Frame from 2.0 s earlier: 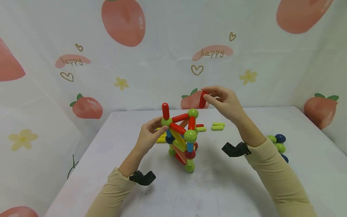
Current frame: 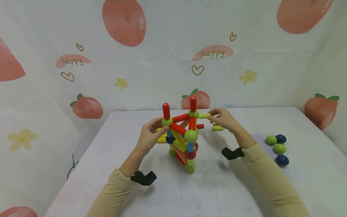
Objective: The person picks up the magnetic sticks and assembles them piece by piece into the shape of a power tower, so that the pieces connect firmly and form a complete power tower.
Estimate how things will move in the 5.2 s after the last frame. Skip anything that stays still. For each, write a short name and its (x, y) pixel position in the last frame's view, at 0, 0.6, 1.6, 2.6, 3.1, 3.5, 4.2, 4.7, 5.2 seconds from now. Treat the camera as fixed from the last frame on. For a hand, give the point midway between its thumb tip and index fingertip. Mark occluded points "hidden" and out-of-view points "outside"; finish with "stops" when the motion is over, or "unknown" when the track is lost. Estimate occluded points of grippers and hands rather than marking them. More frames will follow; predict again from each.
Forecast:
magnetic stick tower: (183, 142) (193, 143) stops
short red magnetic stick: (194, 104) (204, 105) stops
short light green magnetic stick: (204, 116) (211, 120) (208, 126) stops
green magnetic ball: (280, 149) (280, 149) (280, 149) (279, 148) (258, 114) (222, 95) (206, 91) stops
left hand: (166, 124) (177, 126) stops
right hand: (207, 117) (211, 115) (248, 122) (279, 149) (262, 113) (226, 93) (208, 89) (233, 95) (265, 123)

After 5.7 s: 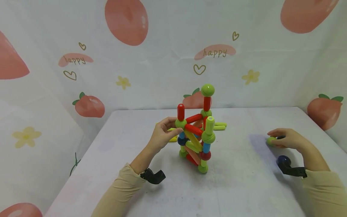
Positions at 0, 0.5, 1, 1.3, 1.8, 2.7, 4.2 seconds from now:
green magnetic ball: (272, 141) (250, 117) (209, 99) (190, 97) (181, 99) stops
dark blue magnetic ball: (284, 161) (284, 161) (284, 161) (284, 161) (284, 161) (284, 161) (218, 111)
right hand: (270, 139) (251, 114) (211, 97) (191, 96) (184, 97) (271, 139) (220, 109)

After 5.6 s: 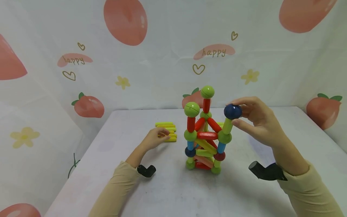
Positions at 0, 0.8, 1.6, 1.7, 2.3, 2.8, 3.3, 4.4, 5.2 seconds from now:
long yellow magnetic stick: (170, 140) (179, 117) (193, 100) (194, 100) (199, 111) (201, 106) stops
long yellow magnetic stick: (172, 136) (172, 136) (172, 136) (172, 136) (172, 136) (172, 136) (169, 136) (169, 106) (198, 102)
left hand: (169, 137) (176, 116) (190, 109) (190, 109) (194, 111) (182, 114) (168, 134) (166, 100) (189, 93)

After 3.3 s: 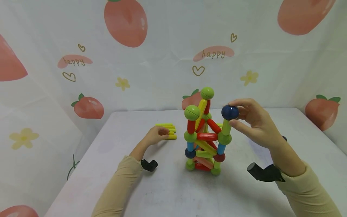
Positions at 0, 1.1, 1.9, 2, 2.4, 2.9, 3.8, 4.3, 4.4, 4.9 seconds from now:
long yellow magnetic stick: (169, 137) (169, 107) (198, 103) (205, 110) (210, 121) (209, 125) stops
long yellow magnetic stick: (171, 133) (171, 133) (171, 133) (171, 133) (171, 133) (171, 133) (171, 133) (166, 134) (165, 134) (164, 130)
left hand: (167, 135) (166, 101) (189, 94) (198, 103) (206, 118) (205, 120) (170, 115) (161, 132) (160, 134) (163, 125)

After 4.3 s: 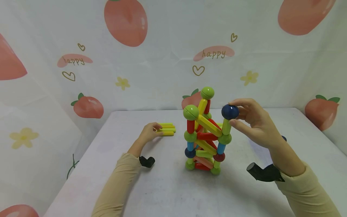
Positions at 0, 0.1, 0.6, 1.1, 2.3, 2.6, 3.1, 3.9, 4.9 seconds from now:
long yellow magnetic stick: (166, 134) (165, 134) (164, 130) (179, 98) (211, 106) (212, 110) (214, 111) (216, 113) (214, 115)
left hand: (161, 132) (160, 134) (163, 124) (170, 92) (208, 101) (210, 106) (214, 109) (216, 113) (192, 101)

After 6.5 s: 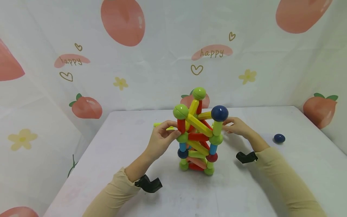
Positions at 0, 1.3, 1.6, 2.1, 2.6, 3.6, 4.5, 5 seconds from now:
magnetic stick tower: (198, 140) (203, 138) (204, 138) (204, 138) (203, 137) (198, 136) (201, 133) (202, 132)
short light green magnetic stick: (217, 128) (223, 125) (223, 125) (223, 125) (223, 125) (215, 127) stops
green magnetic ball: (199, 93) (201, 92) (201, 92) (201, 92) (201, 92) (205, 91) (215, 89) (216, 93)
green magnetic ball: (181, 112) (188, 111) (188, 111) (188, 111) (188, 111) (182, 105) (187, 98) (188, 97)
dark blue magnetic ball: (220, 113) (227, 109) (227, 109) (226, 110) (224, 108) (218, 112) stops
long yellow magnetic stick: (192, 111) (197, 106) (197, 106) (197, 106) (197, 106) (195, 107) (202, 104) (203, 104)
long yellow magnetic stick: (199, 125) (206, 123) (206, 123) (206, 123) (206, 123) (199, 121) (201, 117) (201, 116)
short light green magnetic stick: (223, 128) (216, 99) (214, 98) (212, 99) (211, 99) (211, 100) (216, 98) (218, 99)
short light green magnetic stick: hidden hidden hidden hidden hidden (222, 124) (223, 71) (206, 80)
left hand: (179, 129) (184, 131) (186, 130) (186, 130) (183, 129) (180, 122) (184, 116) (185, 115)
right hand: (220, 125) (223, 101) (223, 98) (220, 104) (225, 98) (219, 125) (224, 76) (208, 82)

